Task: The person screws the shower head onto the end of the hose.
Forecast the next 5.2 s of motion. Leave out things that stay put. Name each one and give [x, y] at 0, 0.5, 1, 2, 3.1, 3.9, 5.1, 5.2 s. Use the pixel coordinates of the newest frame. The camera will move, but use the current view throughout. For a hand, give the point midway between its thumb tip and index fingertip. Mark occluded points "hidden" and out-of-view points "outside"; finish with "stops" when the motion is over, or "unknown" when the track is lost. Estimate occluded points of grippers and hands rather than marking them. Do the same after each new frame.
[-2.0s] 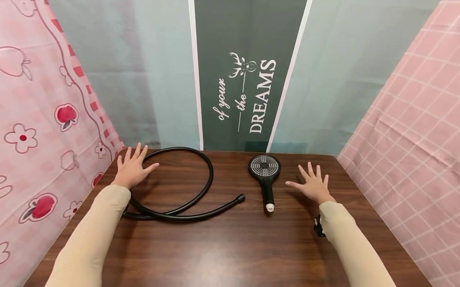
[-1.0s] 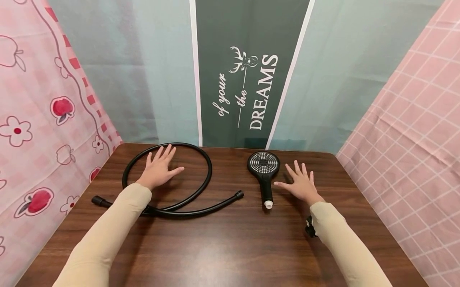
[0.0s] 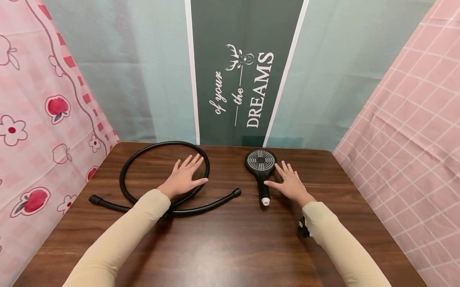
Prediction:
right hand: [277, 173] [274, 175] [272, 178] [266, 184] [264, 186] [258, 186] stops

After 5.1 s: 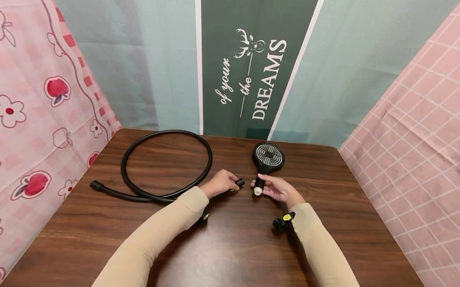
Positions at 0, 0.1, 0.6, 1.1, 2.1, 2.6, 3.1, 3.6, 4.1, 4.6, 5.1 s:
black handheld shower head: [266, 167] [266, 167] [266, 167] [265, 167] [267, 167] [267, 167] [267, 166] [265, 164] [271, 151] [281, 140] [290, 134]
left hand: [244, 187] [245, 187] [245, 181] [245, 168] [242, 159] [244, 160] [243, 160] [239, 158] stops
right hand: [263, 178] [262, 177] [261, 177] [260, 176] [260, 176] [260, 177] [260, 177] [256, 171] [258, 158] [265, 149] [268, 145]

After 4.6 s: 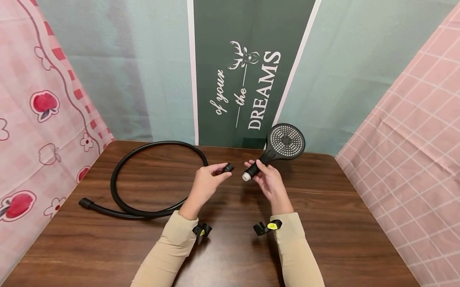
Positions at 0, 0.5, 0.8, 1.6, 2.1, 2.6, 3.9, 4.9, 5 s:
black handheld shower head: [277, 150] [287, 144] [289, 143] [292, 143] [293, 142] [289, 142] stops
left hand: [235, 170] [235, 170] [235, 171] [238, 173] [240, 176] [241, 177] stops

